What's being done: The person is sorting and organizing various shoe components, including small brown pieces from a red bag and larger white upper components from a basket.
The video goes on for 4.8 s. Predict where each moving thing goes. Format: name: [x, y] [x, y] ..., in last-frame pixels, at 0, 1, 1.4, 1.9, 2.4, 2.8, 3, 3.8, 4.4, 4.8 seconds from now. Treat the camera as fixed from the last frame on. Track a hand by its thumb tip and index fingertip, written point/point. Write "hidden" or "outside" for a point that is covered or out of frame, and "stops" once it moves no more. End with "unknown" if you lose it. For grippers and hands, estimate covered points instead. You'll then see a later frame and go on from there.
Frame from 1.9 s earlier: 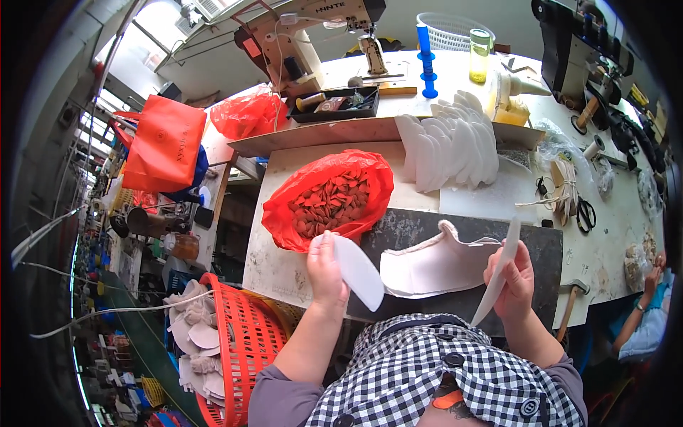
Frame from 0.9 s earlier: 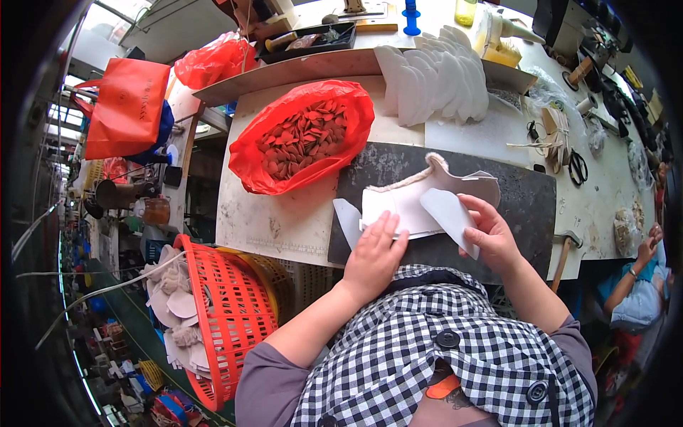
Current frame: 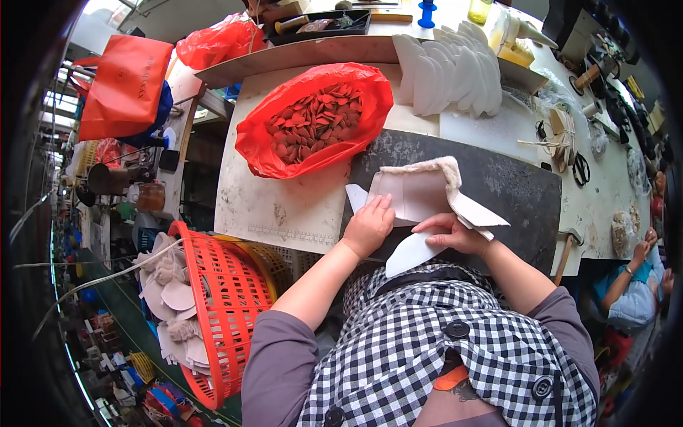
fur-trimmed pale boot upper: [432, 195] [433, 178] stops
left hand: [390, 219]/[388, 211] [381, 204]/[377, 196] [373, 209]/[372, 204] [372, 212]/[370, 210] [372, 214]/[369, 213] [371, 210]/[367, 208] [370, 209]/[366, 206] [376, 207]/[369, 202] [396, 218]/[397, 205] [395, 211]/[393, 183]
right hand: [425, 245]/[414, 234] [422, 193]/[420, 185] [415, 201]/[411, 192] [416, 201]/[418, 193] [416, 204]/[416, 201] [416, 198]/[416, 189] [418, 197]/[418, 189] [414, 190]/[419, 174] [413, 184]/[415, 174] [438, 192]/[437, 169]

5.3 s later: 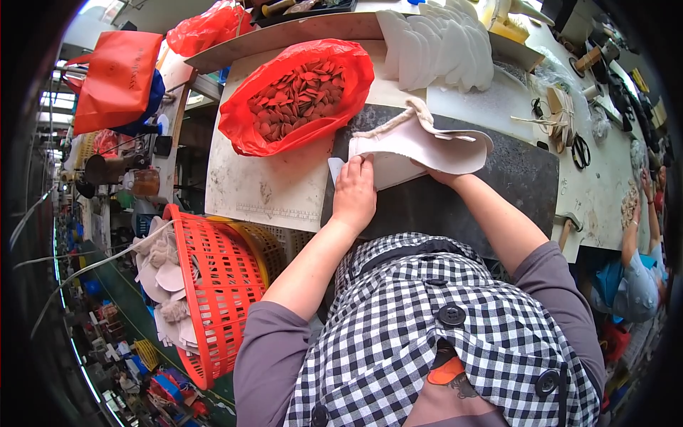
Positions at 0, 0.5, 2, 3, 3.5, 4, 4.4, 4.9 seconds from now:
left hand: [371, 187]/[370, 159] [395, 229]/[407, 209] [412, 196]/[402, 160] [378, 184]/[388, 158] [405, 220]/[413, 184] [414, 211]/[427, 181] [438, 206]/[448, 171] [437, 204]/[457, 182]
right hand: [413, 160]/[422, 141] [407, 158]/[411, 152] [423, 165]/[426, 154] [413, 175]/[402, 161] [429, 190]/[420, 177] [485, 173]/[501, 159] [477, 155]/[481, 153] [476, 149]/[475, 142]

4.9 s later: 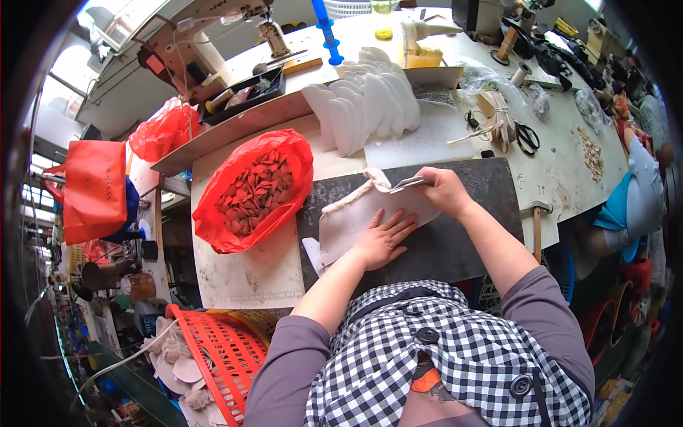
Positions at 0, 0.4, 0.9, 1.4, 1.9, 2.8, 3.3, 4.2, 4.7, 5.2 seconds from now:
fur-trimmed pale boot upper: [374, 210] [450, 203] [463, 197] [463, 197] hidden hidden hidden hidden hidden hidden
white heel stiffener sheet: [313, 254] [375, 207] [382, 215] [382, 215] [382, 215] hidden hidden hidden hidden hidden
black plastic tray: [243, 96] [243, 96] [243, 96] [243, 96] [242, 107] [243, 108] [235, 106] [240, 110] stops
pale thread spool with yellow base: [219, 101] [219, 101] [219, 101] [219, 101] [219, 101] [209, 110] [207, 112] [203, 107] [212, 98] [212, 98]
maroon and orange packet: [239, 97] [239, 97] [239, 97] [239, 97] [232, 102] [213, 111] [203, 116] [197, 105] [205, 94] [205, 94]
bunch of small pale heart pieces: hidden hidden hidden hidden [261, 98] [261, 98] [261, 98] [256, 107] [253, 103] [248, 88]
left hand: [402, 249]/[413, 224] [350, 274]/[345, 247] [337, 274]/[342, 250] [211, 137]/[214, 126] [239, 114]/[240, 119] [242, 106]/[241, 101] [230, 114]/[233, 103] [227, 113]/[226, 108] [245, 102]/[241, 99] [248, 93]/[248, 93]
right hand: [419, 189]/[416, 183] [510, 214]/[513, 206] [394, 246]/[379, 230] [321, 151]/[310, 147] [287, 96]/[297, 84] [285, 103]/[294, 92] [282, 99]/[276, 79] [269, 113]/[261, 113] [256, 112]/[256, 108] [248, 95]/[250, 89]

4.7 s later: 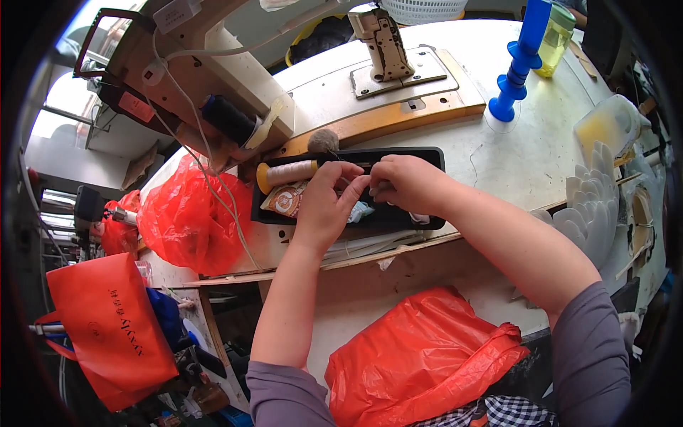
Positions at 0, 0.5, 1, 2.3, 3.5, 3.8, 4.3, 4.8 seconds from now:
bunch of small pale heart pieces: [382, 188] [377, 161] [365, 163] [370, 166] [382, 206] [384, 202] [368, 160] [355, 159]
left hand: [362, 183]/[350, 173] [372, 167]/[363, 160] [372, 155]/[363, 160] [386, 171]/[370, 168] [377, 209]/[369, 201] [382, 211]/[370, 202] [362, 178]/[352, 177] [381, 159]/[364, 158]
right hand: [384, 200]/[380, 191] [372, 173]/[371, 154] [376, 171]/[365, 151] [379, 174]/[385, 164] [401, 189]/[397, 186] [396, 198]/[393, 194] [391, 161]/[393, 153] [380, 163]/[381, 152]

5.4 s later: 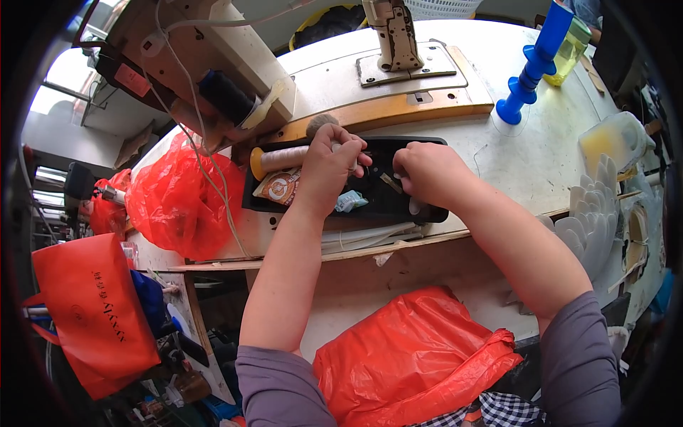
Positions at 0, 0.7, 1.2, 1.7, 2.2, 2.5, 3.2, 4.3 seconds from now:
bunch of small pale heart pieces: [348, 156] [344, 147] [376, 159] [357, 150] [359, 152] [367, 155] [357, 152] [366, 156]
left hand: [362, 135]/[353, 137] [372, 144]/[356, 141] [400, 174]/[379, 164] [385, 147]/[382, 133] [385, 155]/[370, 156] [390, 164]/[377, 156] [380, 153]/[369, 151] [398, 170]/[384, 150]
right hand: [413, 181]/[407, 176] [416, 190]/[417, 189] [394, 155]/[393, 148] [410, 179]/[412, 171] [423, 180]/[421, 179] [420, 184]/[419, 181] [425, 175]/[415, 170] [404, 162]/[402, 149]

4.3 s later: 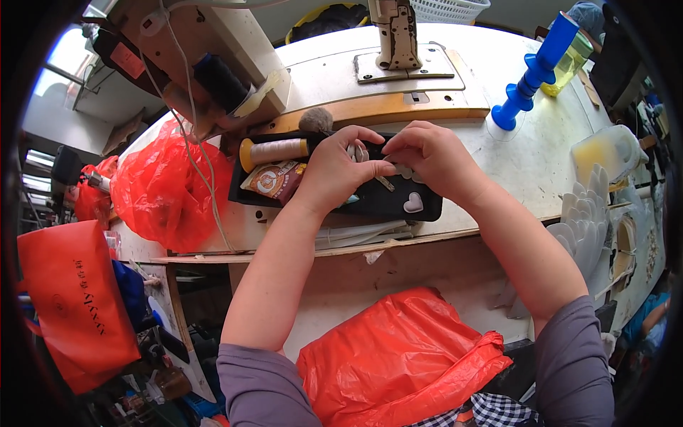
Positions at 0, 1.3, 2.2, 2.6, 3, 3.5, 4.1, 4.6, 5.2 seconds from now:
bunch of small pale heart pieces: [359, 153] [358, 153] [360, 148] [363, 149] [336, 125] outside outside outside outside
left hand: [390, 168]/[377, 148] [381, 165]/[372, 151] [387, 162]/[371, 149] [381, 159]/[359, 154] [356, 125]/[332, 127] outside outside [452, 425]/[450, 417] [453, 426]/[453, 421]
right hand: [396, 160]/[395, 147] [412, 169]/[414, 168] [420, 167]/[421, 160] [414, 156]/[414, 154] [430, 165]/[428, 157] [549, 395]/[539, 403] outside [484, 409]/[483, 405] [494, 400]/[498, 398]

